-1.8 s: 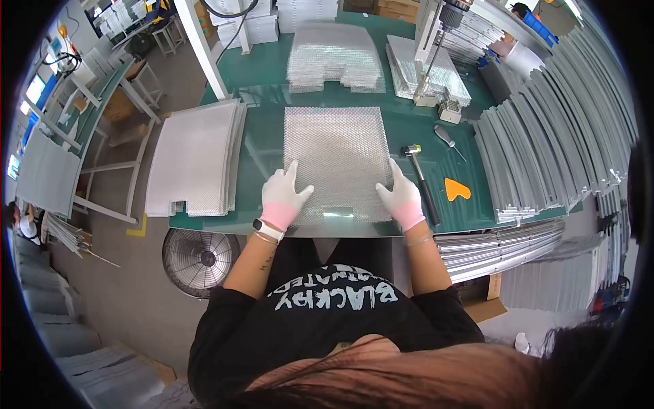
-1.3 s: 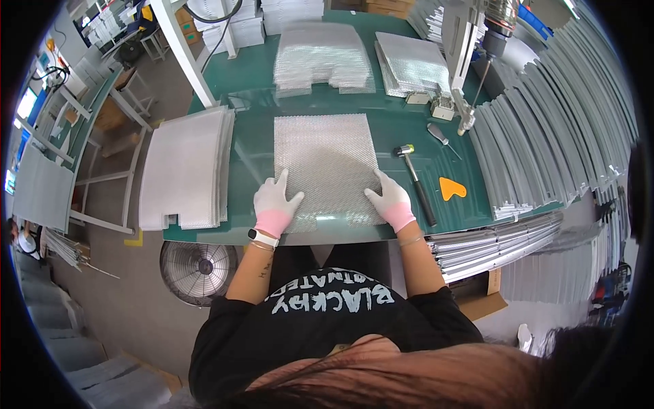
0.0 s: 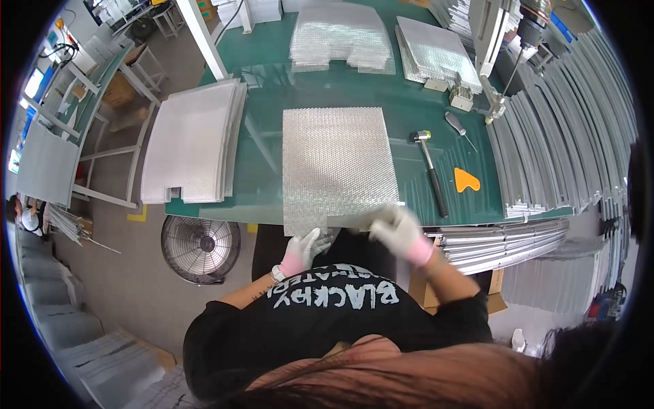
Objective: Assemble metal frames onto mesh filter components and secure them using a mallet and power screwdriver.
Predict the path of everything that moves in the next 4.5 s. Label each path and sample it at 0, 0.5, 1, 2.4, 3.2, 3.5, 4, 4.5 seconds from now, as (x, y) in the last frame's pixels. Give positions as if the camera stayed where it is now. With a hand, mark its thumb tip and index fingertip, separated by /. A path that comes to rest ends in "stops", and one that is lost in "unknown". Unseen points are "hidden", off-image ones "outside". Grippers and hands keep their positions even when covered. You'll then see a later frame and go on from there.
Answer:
silver mesh filter sheet: (338, 167) (338, 167) (338, 167) (338, 167) (338, 167) (343, 174) (341, 192) (347, 193)
small gray latch piece: (376, 217) (345, 244) (346, 245) (342, 242) (340, 242) (360, 242) (372, 252) (371, 247)
left hand: (316, 229)/(323, 228) (318, 234)/(328, 235) (334, 239)/(339, 243) (329, 238)/(336, 240) (328, 269)/(334, 265) (360, 217)/(376, 188) (369, 235)/(377, 206) (367, 229)/(376, 203)
right hand: (377, 215)/(374, 203) (356, 240)/(350, 237) (364, 234)/(358, 235) (347, 239)/(343, 241) (347, 240)/(337, 245) (365, 236)/(354, 235) (379, 237)/(374, 233) (373, 228)/(364, 225)

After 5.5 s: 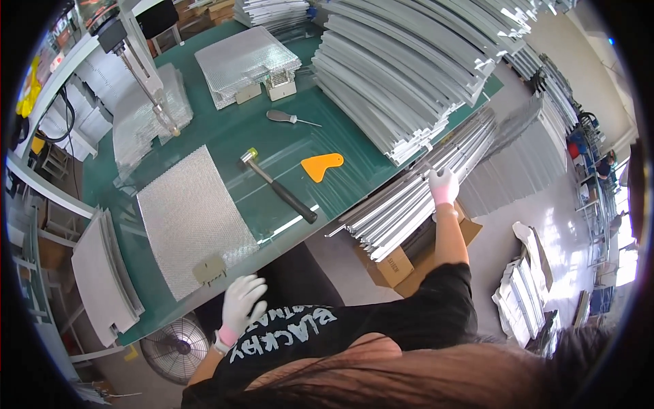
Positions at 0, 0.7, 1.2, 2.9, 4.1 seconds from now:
aluminum frame strip: (429, 172) (337, 281) (280, 293) (301, 298) (297, 279)
left hand: (266, 302)/(266, 288) (315, 303)/(329, 294) (153, 338)/(161, 318) (253, 274)/(268, 264) (173, 277)/(166, 260)
right hand: (434, 173)/(439, 180) (335, 322)/(339, 314) (387, 201)/(380, 202) (259, 252)/(252, 239) (240, 226)/(244, 225)

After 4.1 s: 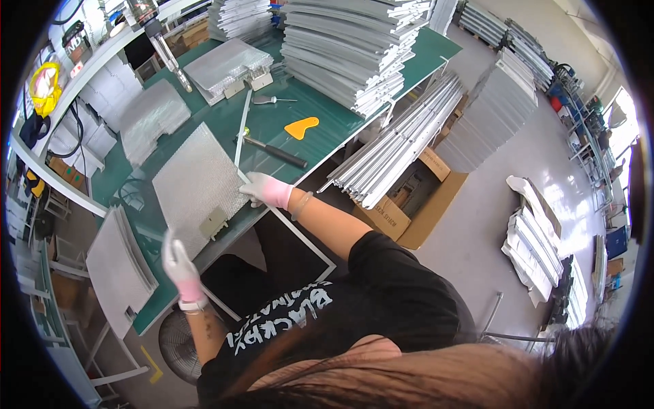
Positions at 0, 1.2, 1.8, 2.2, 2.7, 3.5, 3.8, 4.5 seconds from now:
silver mesh filter sheet: (200, 190) (135, 171) (84, 200) (89, 106) (99, 135) (93, 145) (125, 174) (125, 199)
small gray latch piece: (214, 223) (205, 217) (155, 262) (140, 181) (159, 194) (156, 205) (182, 219) (176, 232)
aluminum frame strip: (296, 231) (272, 211) (215, 204) (211, 167) (213, 148) (201, 143) (218, 147) (201, 152)
left hand: (184, 241)/(178, 229) (163, 259)/(135, 238) (120, 306)/(116, 290) (106, 217)/(101, 214) (132, 232)/(123, 222) (109, 228)/(100, 217) (141, 238)/(134, 228) (117, 240)/(108, 224)
right hand: (240, 189)/(243, 190) (249, 175)/(242, 169) (189, 187)/(207, 189) (190, 130)/(204, 132) (203, 145)/(195, 129) (187, 129)/(203, 133) (211, 159)/(206, 149) (209, 138)/(197, 126)

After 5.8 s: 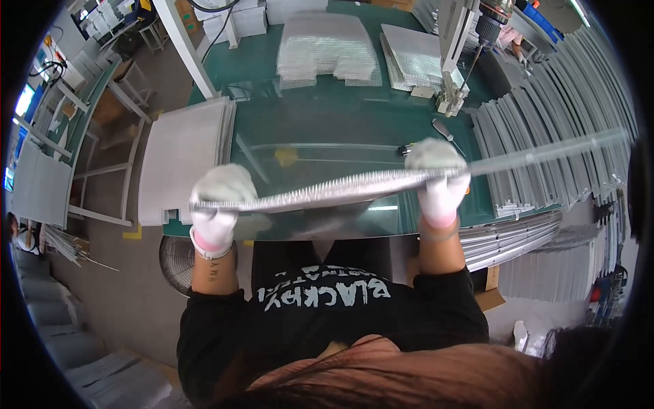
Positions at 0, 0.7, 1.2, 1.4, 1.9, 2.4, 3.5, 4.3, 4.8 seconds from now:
silver mesh filter sheet: (327, 190) (329, 269) (331, 271) (335, 280) (335, 279) (328, 288) (329, 293) (329, 285) (334, 195)
aluminum frame strip: (421, 176) (402, 235) (404, 239) (410, 246) (412, 253) (406, 272) (410, 278) (410, 273) (435, 183)
orange plastic scraper: (467, 190) (467, 190) (467, 190) (467, 190) (467, 190) (453, 188) (340, 206) (454, 191) (454, 191)
left hand: (237, 196)/(239, 194) (324, 228)/(334, 201) (322, 223)/(337, 207) (324, 230)/(339, 218) (397, 267)/(416, 251) (392, 284)/(410, 268) (390, 286)/(411, 267) (390, 281)/(410, 263) (187, 269)/(230, 205)
right hand: (426, 171)/(417, 168) (417, 290)/(415, 276) (422, 295)/(416, 280) (426, 297)/(419, 284) (412, 284)/(415, 272) (456, 197)/(458, 177) (347, 212)/(352, 203) (418, 282)/(406, 248) (397, 190)/(401, 177)

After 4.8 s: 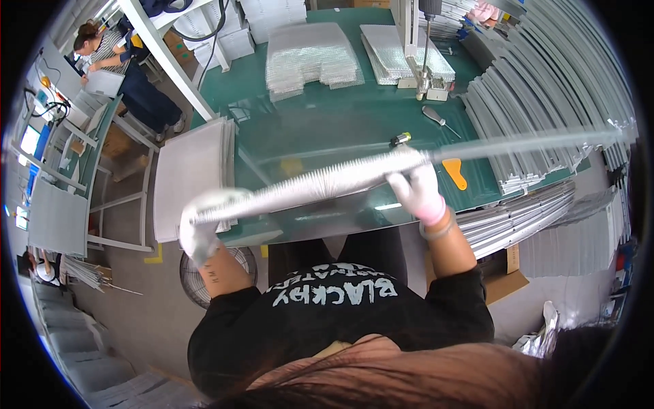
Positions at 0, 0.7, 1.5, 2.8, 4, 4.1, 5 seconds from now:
silver mesh filter sheet: (319, 184) (302, 152) (295, 162) (282, 162) (299, 145) stops
small gray latch piece: (315, 204) (309, 196) (304, 207) (291, 211) (247, 144) stops
aluminum frame strip: (414, 160) (381, 152) (382, 164) (368, 163) (308, 114) stops
black-handled mallet: (403, 142) (403, 142) (403, 142) (403, 142) (497, 175) (547, 170) (431, 173)
left hand: (193, 262)/(227, 202) (223, 158)/(218, 147) (233, 150)/(229, 144) (216, 137)/(198, 122) (408, 159)/(400, 128) (408, 156)/(391, 138) (415, 150)/(391, 153)
right hand: (386, 175)/(387, 162) (382, 111)/(423, 73) (370, 116)/(316, 104) (315, 126)/(268, 115) (498, 210)/(504, 169) (533, 206)/(554, 160) (439, 188)/(439, 164)

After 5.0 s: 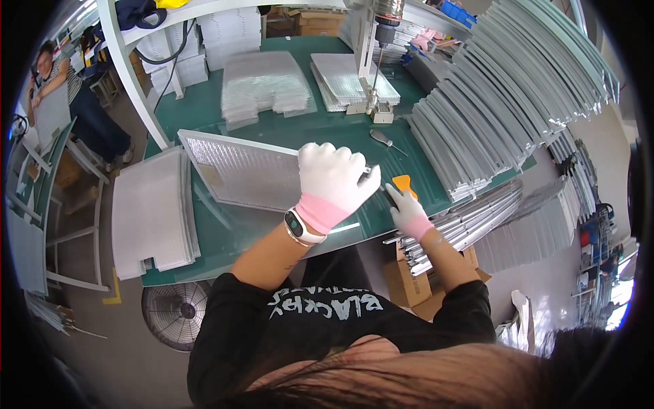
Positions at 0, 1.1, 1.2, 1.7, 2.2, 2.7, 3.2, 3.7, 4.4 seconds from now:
aluminum frame strip: (269, 146) (267, 138) (268, 138) (263, 138) (260, 142) (263, 150) (266, 143) (251, 137) (266, 143)
orange power screwdriver with screw feeder: (388, 14) (458, 34) (455, 34) (406, 94) (415, 91) (446, 60) (404, 60) (387, 79) (398, 81)
left hand: (372, 170)/(351, 175) (369, 166)/(356, 161) (371, 169)/(355, 162) (363, 173)/(366, 153) (360, 181)/(359, 161) (367, 176)/(357, 168) (368, 168)/(356, 166) (367, 174)/(362, 163) (363, 175)/(359, 161)
right hand: (393, 204)/(391, 182) outside outside (448, 65)/(418, 52) (463, 58)/(432, 43) (497, 20)/outside (451, 0)/outside (427, 16)/(372, 13) (408, 20)/(360, 11)

